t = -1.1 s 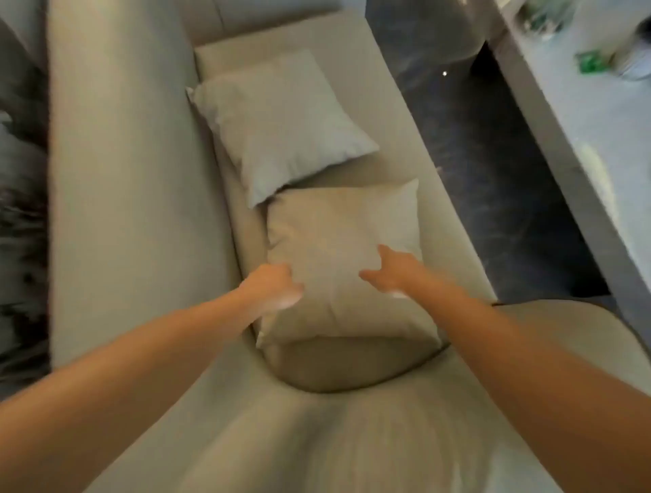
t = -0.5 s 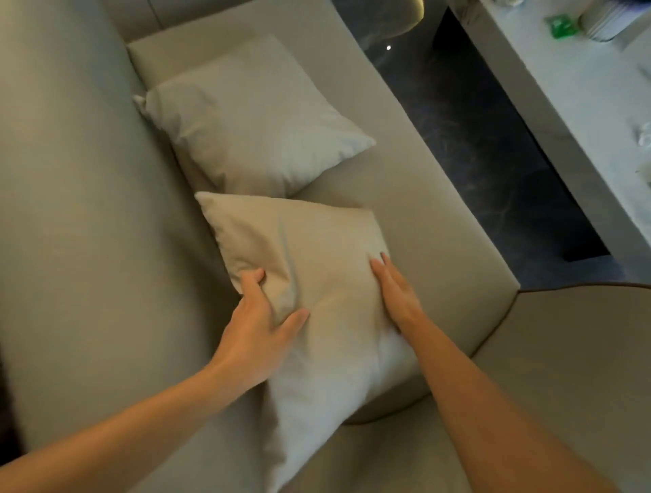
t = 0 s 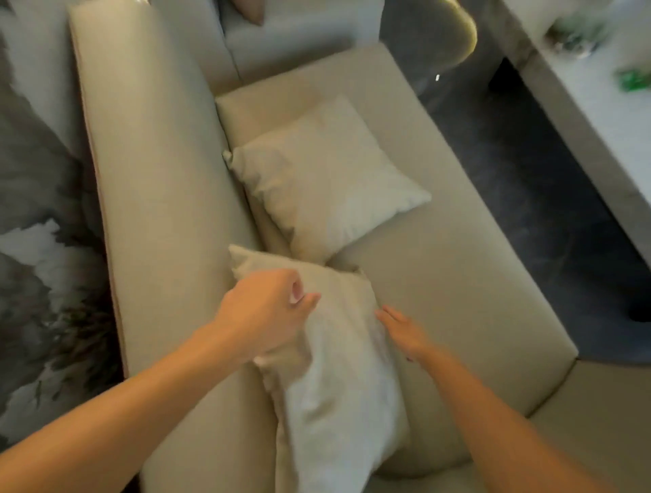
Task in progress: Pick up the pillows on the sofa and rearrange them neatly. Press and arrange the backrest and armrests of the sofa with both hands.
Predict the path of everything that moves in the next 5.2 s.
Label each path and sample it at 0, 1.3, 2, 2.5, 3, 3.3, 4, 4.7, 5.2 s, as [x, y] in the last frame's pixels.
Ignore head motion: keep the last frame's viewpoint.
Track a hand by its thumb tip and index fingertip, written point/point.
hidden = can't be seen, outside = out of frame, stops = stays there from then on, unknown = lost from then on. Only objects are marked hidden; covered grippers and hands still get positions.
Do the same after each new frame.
beige square pillow: [331, 371] [314, 314] stops
beige square pillow: [323, 178] [237, 151] [242, 152] stops
cream sofa with curved armrest: [387, 325] [387, 325] [387, 325] [387, 325] [404, 322] [404, 332] [370, 309] [344, 308] [348, 342]
left hand: [318, 291]/[297, 296] [222, 169]/[217, 151] outside outside outside outside outside [207, 479]/[185, 421] [202, 480]/[183, 427]
right hand: [374, 311]/[379, 307] [283, 180]/[298, 177] outside outside outside outside outside outside/[353, 448] outside/[363, 440]

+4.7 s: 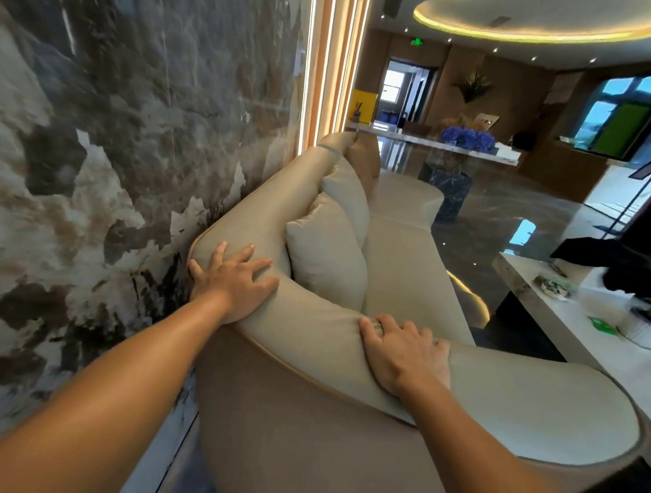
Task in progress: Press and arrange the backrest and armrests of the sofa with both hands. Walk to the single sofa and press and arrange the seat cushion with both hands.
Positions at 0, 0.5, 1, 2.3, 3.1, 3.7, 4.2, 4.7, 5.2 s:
cream sofa with curved armrest: [376, 300] [383, 278] [385, 264] hidden hidden hidden hidden hidden hidden

